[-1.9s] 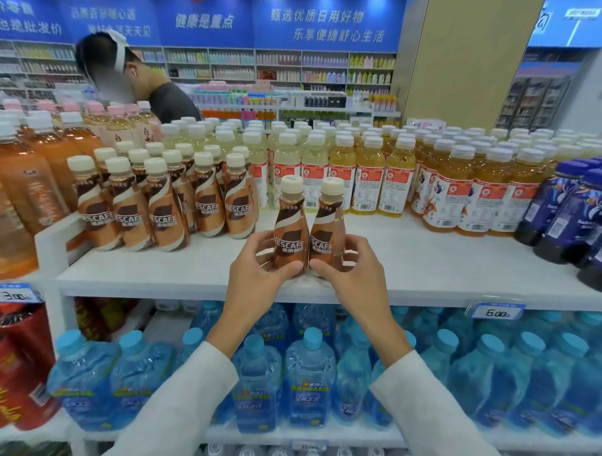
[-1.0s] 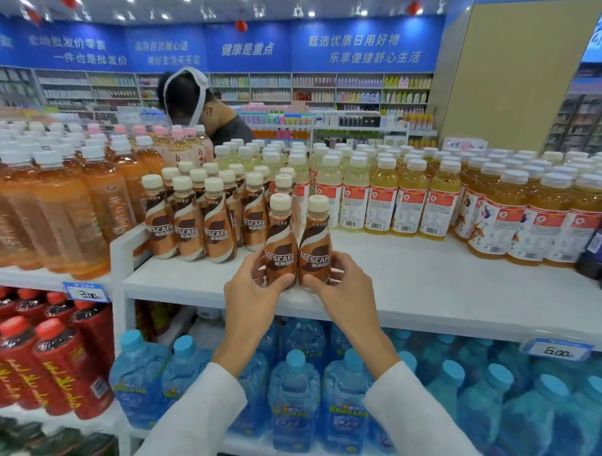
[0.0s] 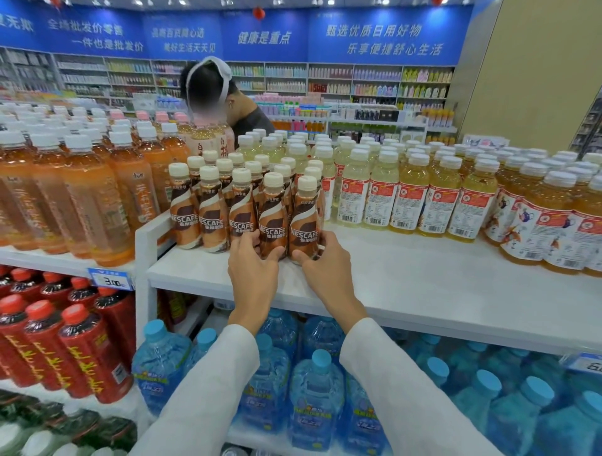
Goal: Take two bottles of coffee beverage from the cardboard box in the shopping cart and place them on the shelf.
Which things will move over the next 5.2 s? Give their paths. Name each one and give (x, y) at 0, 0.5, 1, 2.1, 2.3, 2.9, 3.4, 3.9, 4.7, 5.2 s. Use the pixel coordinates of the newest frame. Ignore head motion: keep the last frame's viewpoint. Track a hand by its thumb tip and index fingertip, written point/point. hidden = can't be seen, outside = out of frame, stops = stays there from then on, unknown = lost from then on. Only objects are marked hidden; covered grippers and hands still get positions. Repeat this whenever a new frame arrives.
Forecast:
left hand: (282, 247)/(262, 233) (282, 246)/(259, 229) (283, 248)/(261, 234) outside outside outside outside outside outside outside
right hand: (294, 251)/(313, 232) (293, 250)/(313, 231) (294, 254)/(315, 229) outside outside outside outside outside outside outside

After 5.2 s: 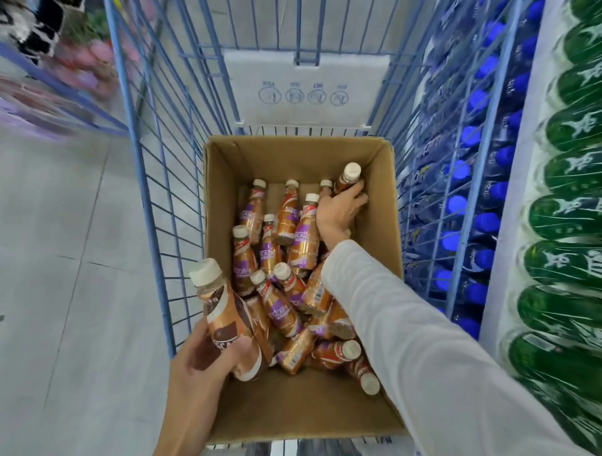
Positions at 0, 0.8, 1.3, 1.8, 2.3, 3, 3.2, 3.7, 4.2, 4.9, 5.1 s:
brown Nescafe coffee bottle: (229, 322) (230, 367) outside hidden hidden hidden hidden hidden hidden hidden hidden
brown Nescafe coffee bottle: (345, 184) (368, 238) hidden hidden hidden hidden hidden hidden hidden hidden hidden
left hand: (253, 339)/(230, 312) (258, 420)/(240, 355) unknown
right hand: (326, 190)/(358, 184) (358, 232)/(375, 213) unknown

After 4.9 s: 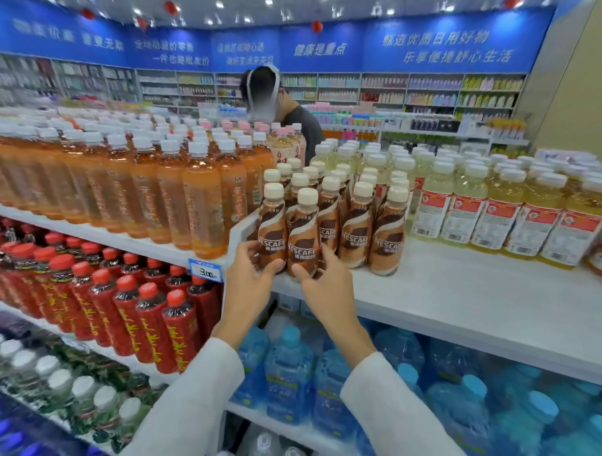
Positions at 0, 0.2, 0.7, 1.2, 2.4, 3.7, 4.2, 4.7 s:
brown Nescafe coffee bottle: (272, 230) (262, 225) stops
brown Nescafe coffee bottle: (304, 236) (292, 230) (291, 227) (291, 227) (287, 230) stops
left hand: (280, 260)/(262, 242) (270, 254)/(253, 238) (267, 252)/(250, 240) (270, 252)/(251, 240) outside outside outside outside
right hand: (293, 264)/(306, 243) (283, 257)/(301, 236) (282, 253)/(307, 233) (281, 253)/(313, 233) outside outside outside outside

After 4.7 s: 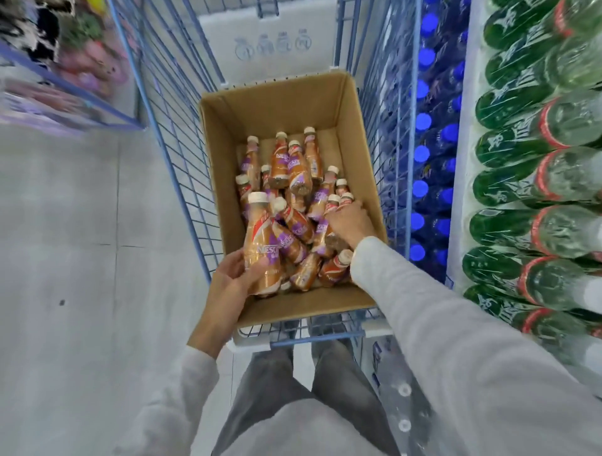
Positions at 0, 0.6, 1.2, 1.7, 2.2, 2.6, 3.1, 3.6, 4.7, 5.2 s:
purple-label Nescafe coffee bottle: (262, 245) (256, 259) outside hidden hidden hidden hidden hidden hidden hidden
purple-label Nescafe coffee bottle: (340, 222) (341, 239) outside hidden hidden hidden hidden hidden hidden hidden
left hand: (269, 258)/(256, 249) (264, 283)/(254, 254) outside unknown
right hand: (327, 207)/(352, 206) (320, 240)/(341, 234) outside unknown

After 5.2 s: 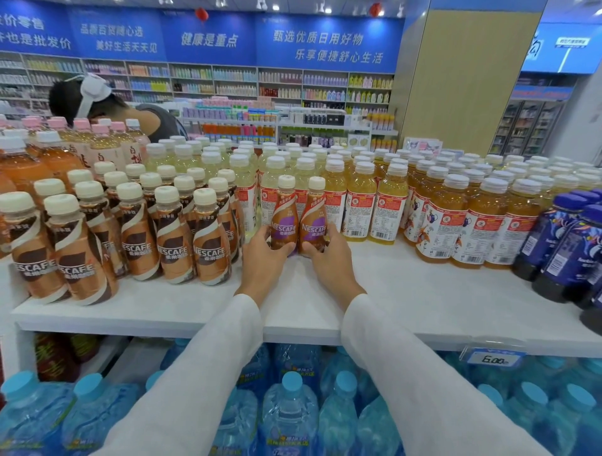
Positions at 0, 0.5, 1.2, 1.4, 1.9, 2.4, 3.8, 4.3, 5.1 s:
left hand: (295, 241)/(274, 222) (280, 277)/(263, 261) outside outside outside outside outside outside unknown
right hand: (304, 242)/(325, 221) (333, 289)/(344, 266) outside outside outside outside outside outside outside

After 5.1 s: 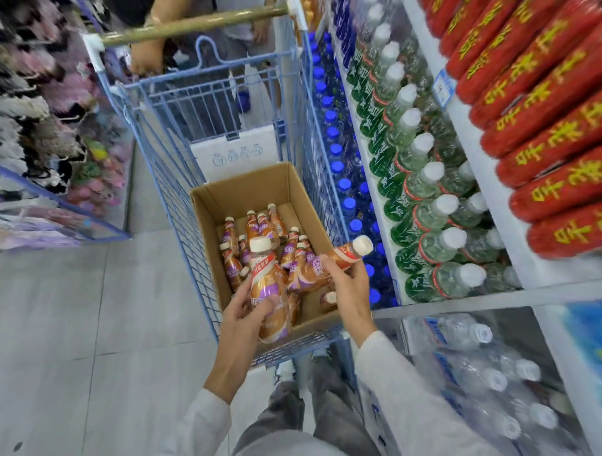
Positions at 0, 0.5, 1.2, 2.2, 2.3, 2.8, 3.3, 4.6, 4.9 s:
purple-label Nescafe coffee bottle: (269, 291) (441, 344) hidden hidden hidden hidden hidden hidden hidden
purple-label Nescafe coffee bottle: (327, 266) (548, 387) hidden hidden hidden hidden hidden hidden hidden
left hand: (277, 295)/(261, 271) (452, 365)/(447, 313) unknown
right hand: (323, 259)/(331, 250) (589, 409)/(601, 378) unknown

